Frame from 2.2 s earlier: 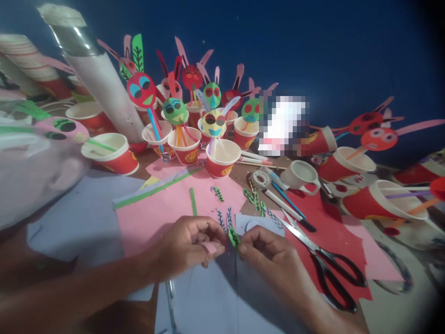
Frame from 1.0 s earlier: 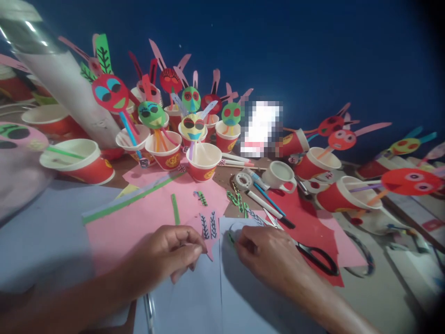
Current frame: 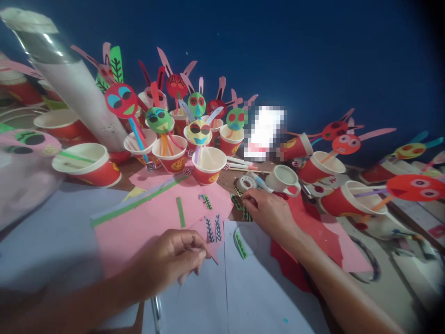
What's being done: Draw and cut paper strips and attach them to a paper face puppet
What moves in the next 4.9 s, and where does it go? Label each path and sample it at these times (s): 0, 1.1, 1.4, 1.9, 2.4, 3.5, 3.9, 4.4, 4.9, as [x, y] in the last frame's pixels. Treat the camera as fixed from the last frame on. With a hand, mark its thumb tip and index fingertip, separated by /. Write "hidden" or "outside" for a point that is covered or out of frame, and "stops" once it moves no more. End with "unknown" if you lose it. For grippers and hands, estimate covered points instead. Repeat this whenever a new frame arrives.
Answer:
green paper strip with leaf pattern: [240, 244] [240, 244] [240, 244] [240, 244] [233, 246] [233, 248] [233, 247] [231, 262] [227, 273]
green paper strip with leaf pattern: [238, 204] [238, 204] [238, 204] [238, 204] [239, 245] [240, 242] [240, 243] [234, 254] [230, 269]
pale blue paper circle: hidden [227, 233] [227, 230] [249, 239] [244, 238] stops
small pink paper strip: [212, 257] [210, 295] [209, 293] hidden hidden hidden hidden hidden hidden
left hand: [206, 251]/[204, 262] [211, 289]/[219, 291] [207, 288]/[218, 289] [234, 301]/[238, 271] [238, 313]/[239, 268] [239, 311]/[238, 268] [240, 312]/[240, 276] [233, 295]/[236, 289] [220, 274]/[226, 273]
right hand: [248, 199]/[244, 201] [234, 235]/[231, 243] [234, 231]/[228, 236] [256, 250]/[249, 243] [253, 266]/[245, 260] [251, 271]/[245, 268] [251, 272]/[244, 269] [247, 288]/[241, 283] [246, 307]/[240, 298]

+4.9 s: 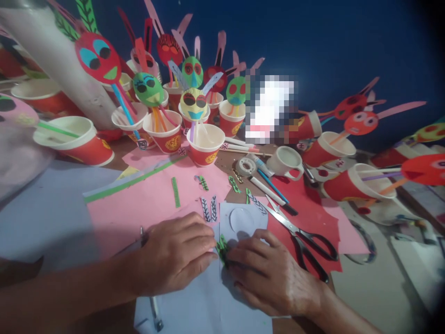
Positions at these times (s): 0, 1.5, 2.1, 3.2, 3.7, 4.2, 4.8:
green paper strip with leaf pattern: [248, 196] [248, 196] [248, 196] [248, 196] [248, 196] [236, 208] [219, 225]
pale blue paper strip with leaf pattern: [259, 205] [254, 198] [244, 212] [236, 222] stops
narrow pale blue patterned paper strip: hidden hidden [148, 235] [170, 227] [188, 217] [188, 217] hidden
left hand: [212, 251]/[218, 250] [188, 219]/[188, 230] [174, 186]/[179, 200] [137, 241]/[144, 253] [169, 194]/[178, 201] [219, 266]/[223, 272] [217, 239]/[210, 245]
right hand: [237, 282]/[232, 274] [259, 193]/[260, 197] [250, 196]/[253, 201] [246, 209]/[237, 209] [258, 192]/[253, 195] [252, 188]/[248, 192] [222, 226]/[214, 217]

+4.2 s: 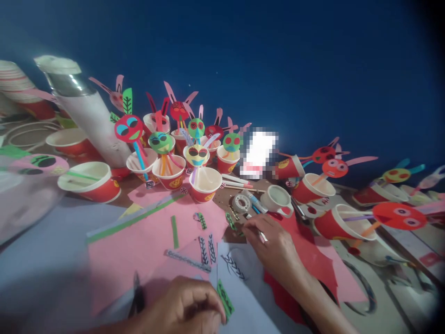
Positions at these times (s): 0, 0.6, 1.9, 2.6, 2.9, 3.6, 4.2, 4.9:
green paper strip with leaf pattern: [233, 248] [218, 269] [204, 256] [200, 250] [201, 264] [201, 257] [203, 256] [205, 260]
green paper strip with leaf pattern: [232, 223] [232, 223] hidden hidden [206, 258] [212, 259] stops
left hand: [218, 321]/[222, 329] [216, 288]/[209, 294] [204, 266]/[203, 273] [203, 249]/[198, 256] [208, 265]/[201, 272] [201, 260]/[206, 242] [199, 262]/[207, 240] [202, 266]/[209, 243]
right hand: [248, 229]/[245, 233] [220, 272]/[213, 263] [237, 228]/[237, 236] [212, 285]/[205, 287] [213, 260]/[210, 263] [213, 255]/[218, 268] [212, 256]/[216, 266] [207, 262]/[209, 270]

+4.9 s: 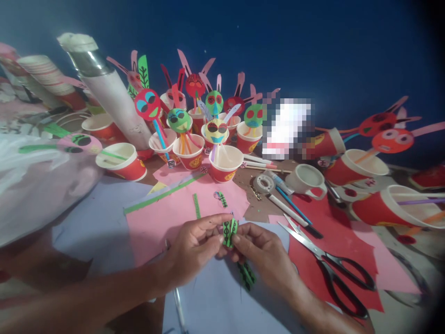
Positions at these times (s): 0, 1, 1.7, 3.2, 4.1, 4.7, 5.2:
green paper strip with leaf pattern: [250, 273] [250, 273] [250, 273] [250, 273] [233, 265] [223, 261] [221, 255]
green paper strip with leaf pattern: [227, 234] [228, 232] [227, 231] [225, 234] [213, 250] hidden hidden
left hand: [225, 237]/[231, 218] [232, 240]/[223, 246] [229, 240]/[224, 253] [226, 240]/[223, 256] [204, 259]/[196, 267] [208, 251]/[209, 245] [217, 249]/[213, 251]
right hand: [230, 234]/[232, 241] [232, 236]/[237, 252] [232, 237]/[239, 255] [231, 240]/[236, 253] [239, 237]/[244, 252] [226, 259]/[234, 280] [233, 264]/[236, 273]

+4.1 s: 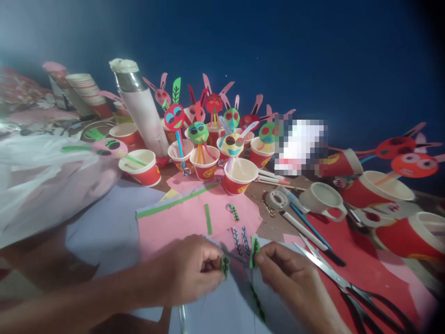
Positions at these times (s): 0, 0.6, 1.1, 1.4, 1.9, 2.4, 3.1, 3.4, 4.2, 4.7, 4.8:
green paper strip with leaf pattern: [250, 286] [239, 279] [238, 271] [241, 263] [245, 289] [242, 270] [227, 241] [225, 240] [225, 241] stops
green paper strip with leaf pattern: [254, 252] hidden hidden hidden hidden [282, 267] stops
pale blue paper strip with leaf pattern: hidden [277, 258] [277, 258] [277, 258] [277, 258] [277, 258] [277, 258] [277, 258] [282, 254] [279, 251] [277, 248]
left hand: [216, 276]/[207, 284] [224, 265]/[222, 259] [232, 264]/[229, 266] [233, 259]/[230, 262] [246, 293]/[238, 291] [239, 279]/[227, 276] [229, 242]/[219, 238] [225, 238]/[217, 237] [224, 234]/[221, 237] [227, 236]/[222, 240] [227, 237]/[222, 239]
right hand: [255, 253]/[259, 272] [241, 278]/[249, 303] [249, 284]/[253, 295] [247, 273]/[253, 288] [256, 286]/[259, 303] [275, 263]/[272, 271] [284, 264]/[286, 253] [284, 258]/[282, 252] [287, 250]/[287, 249] [286, 249]/[288, 256] [283, 247]/[283, 249]

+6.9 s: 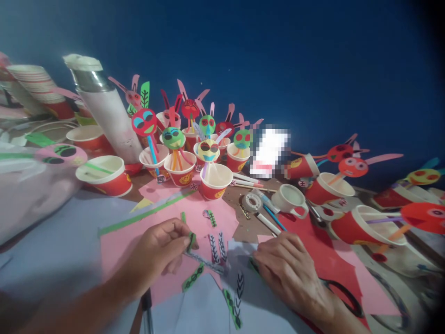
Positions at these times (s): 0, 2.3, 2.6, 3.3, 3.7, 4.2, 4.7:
black-handled scissors: [318, 286] hidden hidden [213, 262] stops
green paper strip with leaf pattern: [192, 242] [193, 232] [193, 231] [195, 235] stops
left hand: [192, 238]/[187, 244] [192, 229]/[187, 234] [193, 230]/[187, 234] [192, 235]/[190, 237] stops

